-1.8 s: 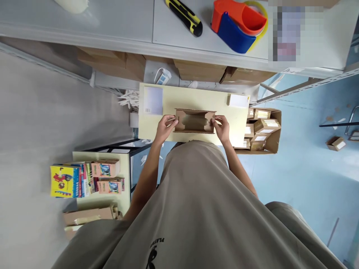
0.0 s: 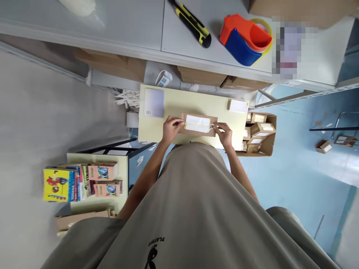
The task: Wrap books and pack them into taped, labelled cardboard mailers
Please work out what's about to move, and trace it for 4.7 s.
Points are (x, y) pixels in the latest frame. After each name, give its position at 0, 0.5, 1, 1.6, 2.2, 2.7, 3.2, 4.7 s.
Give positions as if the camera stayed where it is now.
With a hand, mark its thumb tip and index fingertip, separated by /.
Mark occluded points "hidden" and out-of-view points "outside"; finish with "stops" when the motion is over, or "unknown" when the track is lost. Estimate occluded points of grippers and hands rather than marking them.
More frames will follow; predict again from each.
orange and blue tape dispenser: (245, 39) (245, 39) (244, 40) (195, 118) (184, 131) (184, 134) (183, 132) (189, 137)
left hand: (183, 121)/(183, 121) (188, 111)/(188, 109) (218, 81)/(222, 68) (187, 134)/(188, 132) (154, 125)/(170, 119) (169, 123)/(175, 126) (170, 121)/(174, 125) (175, 120)/(178, 125)
right hand: (214, 125)/(213, 125) (218, 117)/(221, 110) (234, 53)/(242, 45) (186, 129)/(193, 125) (182, 144)/(191, 135) (180, 142)/(195, 138) (175, 137)/(198, 138) (183, 141)/(204, 143)

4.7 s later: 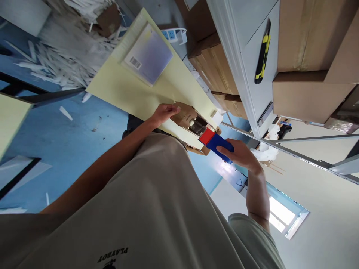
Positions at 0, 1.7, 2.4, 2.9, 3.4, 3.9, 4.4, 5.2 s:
small brown cardboard mailer box: (188, 118) (195, 124) (197, 129) (193, 128) (188, 125) (190, 124) (202, 130) (214, 137)
orange and blue tape dispenser: (216, 144) (209, 144) (206, 137) (201, 136) (212, 142) (201, 135) (204, 135) (256, 85)
left hand: (183, 109)/(177, 112) (189, 127)/(193, 122) (187, 127)/(189, 119) (185, 117)/(184, 118) (178, 114)/(177, 113) (181, 113)/(178, 113) (200, 116)/(196, 105) (234, 121)/(232, 106)
right hand: (215, 147)/(224, 153) (209, 148)/(219, 152) (208, 140)/(214, 144) (207, 140)/(208, 140) (218, 145)/(220, 149) (208, 140)/(207, 140) (212, 140)/(210, 141) (263, 99)/(269, 93)

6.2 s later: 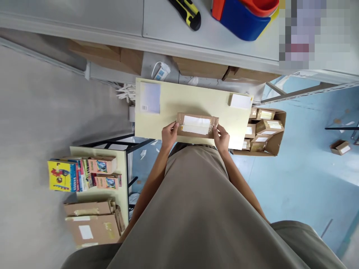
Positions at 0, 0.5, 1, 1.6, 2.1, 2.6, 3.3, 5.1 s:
small brown cardboard mailer box: (197, 126) (196, 114) stops
wrapped pale lavender books: (150, 97) (150, 97) (150, 97) (150, 97) (150, 97) (152, 98) (158, 106) (196, 117)
left hand: (178, 122)/(180, 126) (179, 133)/(182, 127) (176, 110)/(174, 105) (169, 112)/(171, 110) (147, 105)/(144, 105) (153, 106)/(149, 104) (132, 104)/(147, 108) (188, 116)/(196, 116)
right hand: (215, 126)/(212, 124) (214, 131)/(210, 129) (215, 113)/(217, 109) (218, 116)/(220, 112) (150, 105)/(155, 101) (155, 100)/(157, 104) (165, 115)/(175, 113) (206, 115)/(201, 117)

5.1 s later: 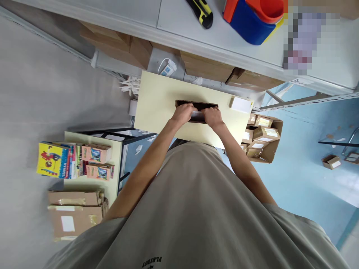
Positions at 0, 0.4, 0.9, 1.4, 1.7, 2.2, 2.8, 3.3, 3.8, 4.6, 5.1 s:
small brown cardboard mailer box: (197, 112) (197, 112) (197, 112) (197, 111) (197, 112) (203, 114) stops
orange and blue tape dispenser: (255, 19) (255, 19) (255, 19) (255, 19) (255, 19) (255, 19) (255, 19) (255, 19) (248, 24) (199, 105) (197, 125)
left hand: (190, 113)/(197, 114) (186, 117)/(194, 115) (179, 117)/(181, 109) (189, 120)/(182, 99) (182, 114)/(183, 110) (187, 114)/(190, 110) (189, 117)/(189, 114) (212, 76)/(213, 61) (218, 83)/(217, 73) (188, 118)/(190, 119) (180, 108)/(181, 112)
right hand: (206, 113)/(202, 116) (206, 116)/(200, 115) (212, 116)/(210, 108) (204, 117)/(213, 100) (213, 113)/(211, 112) (218, 118)/(219, 118) (220, 122)/(218, 122) (238, 58)/(246, 41) (236, 33)/(249, 26) (184, 110)/(195, 110) (184, 130)/(198, 127)

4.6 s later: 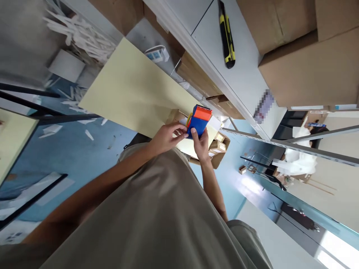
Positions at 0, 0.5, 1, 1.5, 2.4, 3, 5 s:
small brown cardboard mailer box: (177, 120) (177, 120) (177, 120) (177, 120) (186, 124) (183, 125) (186, 131)
orange and blue tape dispenser: (199, 122) (186, 136) (188, 138) (194, 132) (191, 129) (191, 132) hidden
left hand: (192, 133)/(188, 132) (182, 119)/(178, 122) (179, 123)/(176, 127) (168, 115)/(165, 118) (174, 116)/(174, 119) (183, 138)/(183, 114) (177, 130)/(174, 131)
right hand: (192, 126)/(193, 125) (181, 142)/(191, 140) (182, 138)/(195, 143) (185, 130)/(201, 138) (186, 127)/(197, 132) (185, 130)/(196, 136) unknown

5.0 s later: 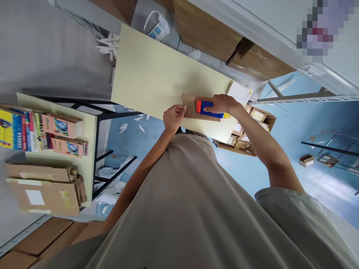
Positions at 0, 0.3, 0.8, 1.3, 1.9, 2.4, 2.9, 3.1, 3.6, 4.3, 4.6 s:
small brown cardboard mailer box: (199, 108) (199, 108) (206, 111) (209, 113) (189, 108) (190, 109) (192, 109) (192, 110) (193, 114) stops
orange and blue tape dispenser: hidden (211, 109) (225, 117) (245, 129) (222, 123) (223, 125) (221, 127) (213, 124) (223, 121) outside outside
left hand: (185, 106)/(183, 108) (183, 102)/(183, 105) (189, 103)/(189, 105) (191, 102)/(190, 105) (166, 97)/(166, 96) (168, 96)/(167, 97) (169, 96)/(169, 97) (168, 98)/(169, 99) (168, 102)/(169, 97) (256, 22)/outside (200, 60)/(196, 42)

